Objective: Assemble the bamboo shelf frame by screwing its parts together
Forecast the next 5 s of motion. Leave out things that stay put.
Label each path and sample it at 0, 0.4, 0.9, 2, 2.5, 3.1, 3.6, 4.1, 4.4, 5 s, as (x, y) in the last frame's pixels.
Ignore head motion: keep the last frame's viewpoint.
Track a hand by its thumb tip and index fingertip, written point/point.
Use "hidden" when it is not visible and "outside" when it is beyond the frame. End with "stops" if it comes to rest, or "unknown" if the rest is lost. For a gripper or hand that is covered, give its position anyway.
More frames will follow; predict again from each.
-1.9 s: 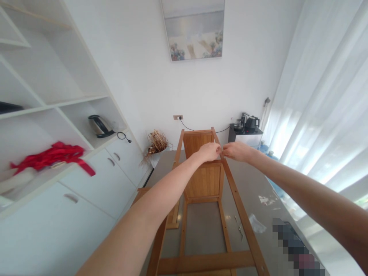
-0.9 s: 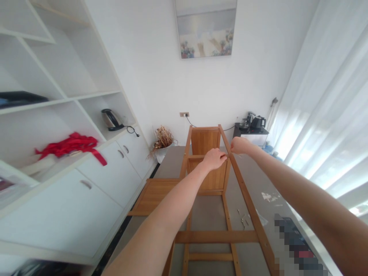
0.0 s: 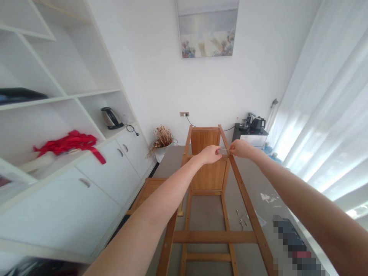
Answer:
left hand: (221, 156)/(222, 153) (182, 156)/(186, 155) (185, 159)/(188, 158) (186, 159)/(186, 160) (189, 161)/(187, 161) (191, 153)/(189, 157) (195, 147)/(191, 151) (227, 156)/(228, 159) stops
right hand: (232, 151)/(232, 154) (209, 147)/(206, 145) (187, 158)/(182, 157) (187, 158)/(185, 156) (228, 151)/(225, 148) (234, 155)/(234, 153) (237, 150)/(230, 153) (236, 151)/(233, 154) (235, 150)/(234, 152) (232, 152)/(232, 153)

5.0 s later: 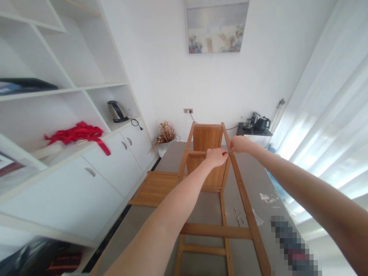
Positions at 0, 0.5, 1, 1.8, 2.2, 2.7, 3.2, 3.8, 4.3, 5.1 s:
left hand: (227, 154)/(227, 158) (228, 154)/(227, 158) (229, 154)/(227, 158) (229, 155)/(224, 144) (229, 155)/(225, 148) (229, 155)/(224, 147) (225, 156)/(221, 140) (224, 158)/(224, 143) (223, 159)/(223, 142) (224, 159)/(222, 140)

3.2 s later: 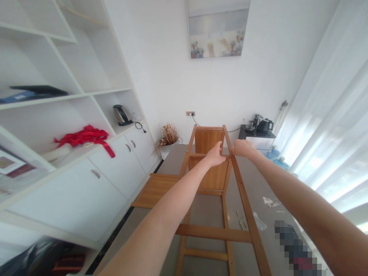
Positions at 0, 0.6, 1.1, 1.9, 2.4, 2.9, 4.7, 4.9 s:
left hand: (225, 159)/(221, 142) (224, 160)/(224, 145) (223, 161)/(223, 144) (225, 162)/(223, 143) (225, 161)/(224, 145) (229, 160)/(225, 157) stops
right hand: (232, 149)/(235, 149) (235, 151)/(234, 153) (237, 153)/(232, 156) (232, 152)/(232, 155) (230, 150)/(228, 148) (237, 155)/(233, 156) unknown

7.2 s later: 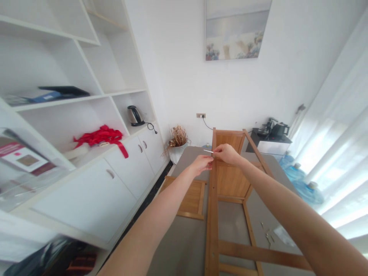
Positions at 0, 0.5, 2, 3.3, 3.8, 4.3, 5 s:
left hand: (216, 160)/(215, 162) (214, 161)/(214, 162) (214, 160)/(213, 162) (213, 151)/(211, 156) (219, 155)/(215, 159) (214, 155)/(214, 157) (203, 151)/(203, 153)
right hand: (215, 155)/(214, 156) (213, 155)/(213, 158) (213, 156)/(213, 158) (213, 155)/(214, 160) (221, 153)/(219, 155) (219, 160)/(216, 163) (207, 153)/(207, 154)

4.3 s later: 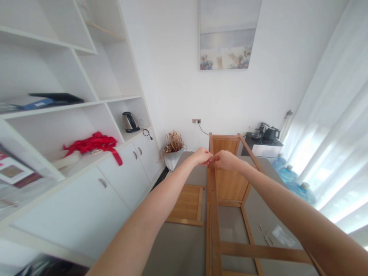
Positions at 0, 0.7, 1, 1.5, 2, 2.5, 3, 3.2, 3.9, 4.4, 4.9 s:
small silver hex key: (212, 157) (202, 151) (208, 154) (213, 157) (212, 160) (213, 160) (214, 160) (213, 157) (211, 154) (214, 157) (211, 159)
left hand: (212, 158)/(212, 160) (201, 155)/(201, 156) (207, 156)/(207, 158) (213, 159)/(213, 161) (213, 160)/(211, 162) (214, 161)/(211, 163) (212, 162)/(210, 164) (209, 161)/(211, 162) (211, 159)/(211, 162) (212, 159)/(215, 158) (212, 159)/(209, 164)
right hand: (217, 163)/(214, 166) (206, 157)/(205, 158) (208, 155)/(210, 157) (214, 156)/(216, 159) (215, 164)/(218, 166) (213, 164)/(217, 167) (217, 164)/(219, 167) (219, 159)/(216, 160) (215, 156)/(210, 158) (220, 157)/(217, 158) (214, 164)/(214, 167)

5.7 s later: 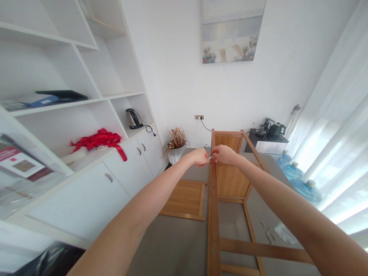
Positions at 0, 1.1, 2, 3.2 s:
small silver hex key: (210, 157) (211, 149) (211, 155) hidden
left hand: (208, 164)/(206, 167) (209, 152)/(214, 151) (209, 161)/(209, 165) (214, 159)/(218, 163)
right hand: (216, 156)/(213, 160) (215, 154)/(215, 156) (214, 154)/(215, 156) (275, 166)/(274, 169)

